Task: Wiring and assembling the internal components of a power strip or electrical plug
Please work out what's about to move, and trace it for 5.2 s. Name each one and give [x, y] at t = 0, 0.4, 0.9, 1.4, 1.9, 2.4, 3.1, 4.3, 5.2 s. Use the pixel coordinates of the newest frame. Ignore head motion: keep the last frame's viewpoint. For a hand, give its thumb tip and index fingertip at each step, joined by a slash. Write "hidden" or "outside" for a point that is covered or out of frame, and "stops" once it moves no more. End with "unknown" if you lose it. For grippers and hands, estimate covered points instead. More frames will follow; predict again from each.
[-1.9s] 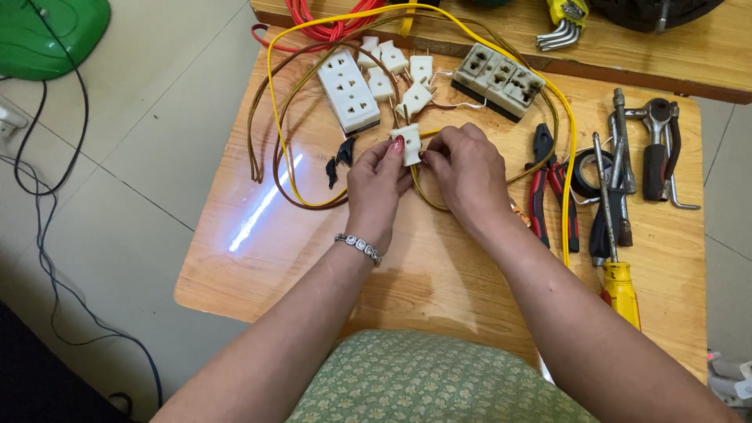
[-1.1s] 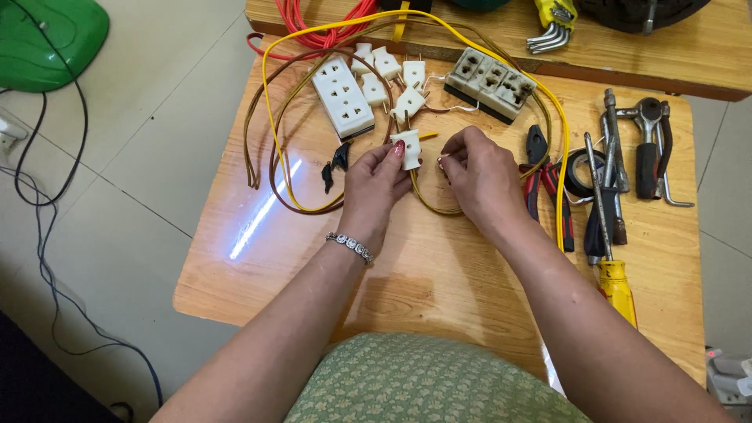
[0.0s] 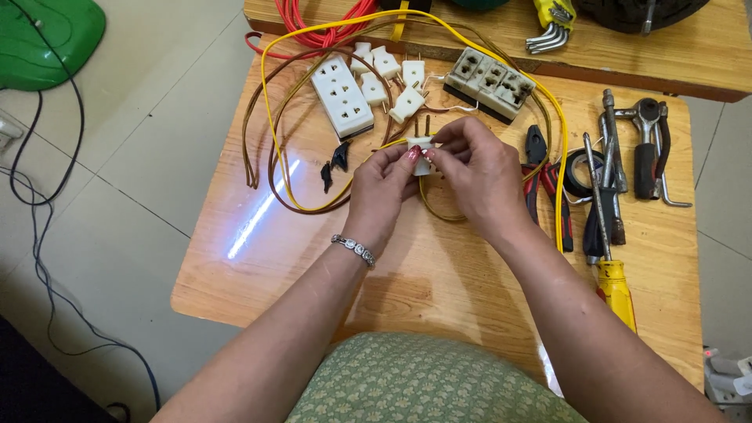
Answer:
small dark screw: hidden hidden [420, 150] hidden hidden hidden [444, 206] hidden [429, 149]
left hand: [412, 150]/[411, 148] [412, 151]/[413, 147] [408, 148]/[408, 146] [405, 144]/[407, 148] [399, 151]/[401, 152] [399, 150]/[401, 152] [403, 151]/[399, 158] [421, 148]/[417, 149] [419, 147]/[420, 151]
right hand: [433, 154]/[438, 140] [429, 154]/[447, 140] [425, 157]/[435, 144] [437, 158]/[437, 141] [444, 205]/[443, 192] [430, 218]/[429, 207] [443, 242]/[440, 231] [460, 186]/[464, 182] [440, 155]/[450, 124]

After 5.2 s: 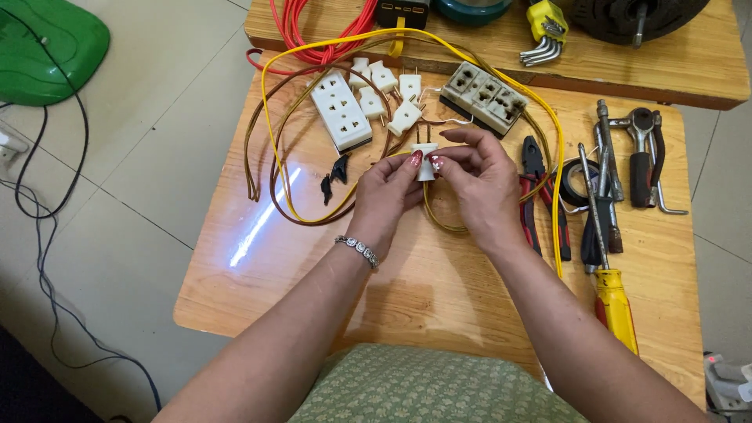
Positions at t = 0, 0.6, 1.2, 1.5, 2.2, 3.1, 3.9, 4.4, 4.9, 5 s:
small orange screwdriver: hidden hidden hidden hidden [477, 155] [444, 175] [446, 175] stops
right hand: [438, 163]/[447, 134] [434, 162]/[448, 135] [432, 159]/[446, 137] [457, 142]/[459, 135] [479, 170]/[489, 171] [458, 188]/[454, 182] [454, 191]/[454, 186] [458, 189]/[460, 186] [463, 191]/[457, 191] [461, 190]/[455, 190]

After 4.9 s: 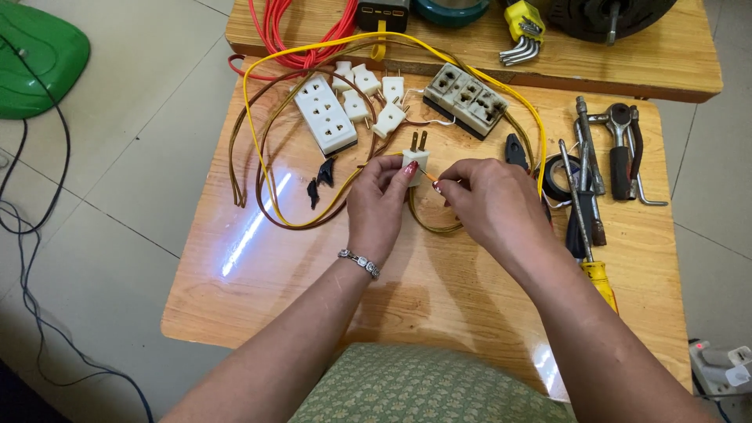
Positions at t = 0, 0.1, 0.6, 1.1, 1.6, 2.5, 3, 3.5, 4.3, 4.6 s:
small orange screwdriver: [431, 179] [432, 178] [437, 182] [447, 194] [444, 193] [448, 194] [452, 199] [440, 191] stops
left hand: [412, 167]/[406, 163] [413, 166]/[407, 163] [418, 171]/[407, 165] stops
right hand: [446, 192]/[440, 192] [444, 191]/[439, 191] [451, 191]/[443, 190] [446, 205]/[445, 193] [454, 207]/[446, 199] [456, 211]/[453, 199] [449, 213]/[447, 198] [451, 201]/[443, 200] [447, 205]/[444, 202] [452, 208]/[452, 204]

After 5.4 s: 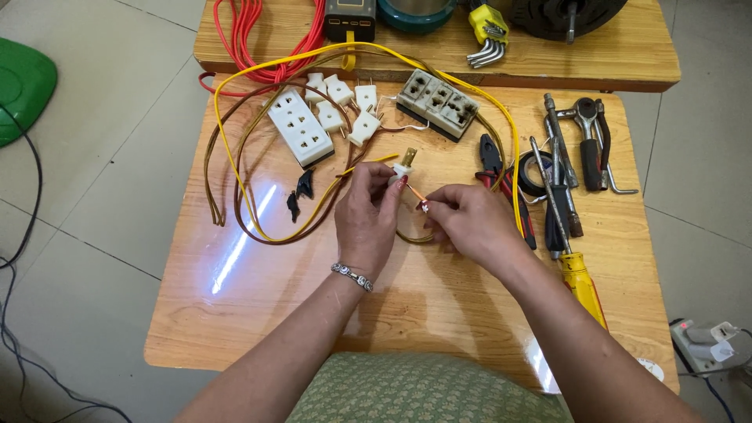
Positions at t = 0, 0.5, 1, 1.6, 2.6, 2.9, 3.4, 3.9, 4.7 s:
small orange screwdriver: [421, 196] [420, 195] [418, 194] [419, 195] [420, 200] [416, 197] [415, 193] [417, 196] [438, 226]
right hand: [432, 209]/[427, 210] [426, 211]/[423, 213] [430, 204]/[424, 206] [429, 205]/[423, 204] [422, 215]/[422, 206] [420, 209]/[422, 202] [426, 204]/[417, 207] [426, 207]/[421, 202] [417, 200]/[410, 201]

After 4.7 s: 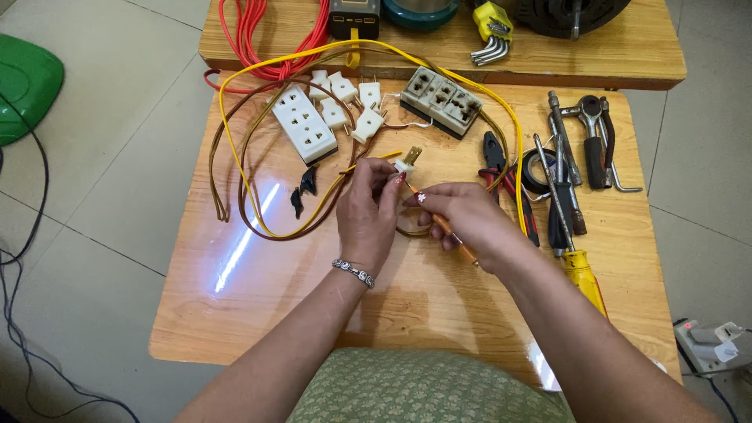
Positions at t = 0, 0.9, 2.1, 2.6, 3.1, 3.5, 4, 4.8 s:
white two-pin plug with brown cord: [403, 168] [408, 171] [399, 167] [380, 167] [381, 168] stops
small orange screwdriver: [444, 224] [418, 194] [438, 225] [406, 184] [407, 188] [412, 186] [416, 186] [407, 187]
left hand: [398, 178]/[392, 171] [401, 179]/[395, 171] [391, 173]/[385, 164] [367, 166]/[356, 154] [372, 166]/[357, 152] [383, 169]/[366, 153] stops
right hand: [423, 198]/[416, 199] [423, 205]/[415, 209] [416, 197]/[414, 199] [417, 201]/[410, 188] [419, 208]/[411, 190] [429, 202]/[418, 188] [425, 202]/[411, 183] [419, 198]/[405, 192]

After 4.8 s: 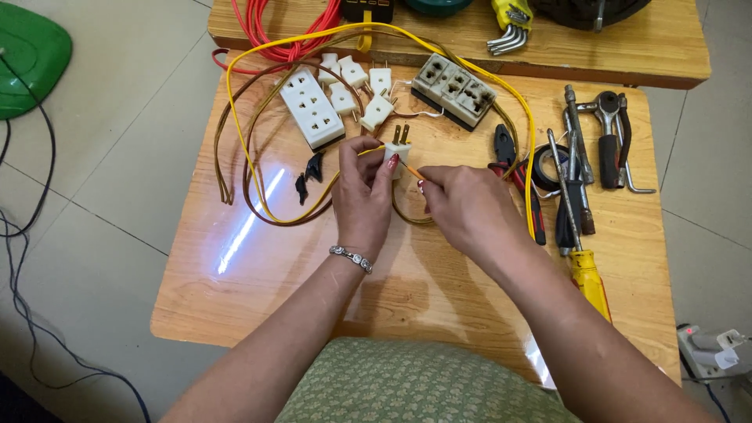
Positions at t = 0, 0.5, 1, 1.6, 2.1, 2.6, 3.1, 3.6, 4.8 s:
white two-pin plug with brown cord: [396, 156] [398, 156] [401, 156] [411, 159] [401, 175] [406, 183] [407, 193] stops
small orange screwdriver: [417, 175] [426, 181] [421, 177] [434, 197] [428, 199] [434, 200] [435, 211] stops
left hand: [392, 160]/[377, 144] [393, 160]/[379, 144] [396, 162]/[385, 147] [406, 170]/[396, 143] [403, 180]/[392, 148] [407, 191]/[404, 158] [407, 204]/[407, 171] [404, 203]/[405, 172] [403, 200]/[405, 174]
right hand: [429, 186]/[415, 180] [429, 191]/[425, 181] [436, 191]/[425, 186] [430, 207]/[429, 198] [431, 215]/[429, 205] [446, 216]/[438, 202] [447, 229]/[441, 218] stops

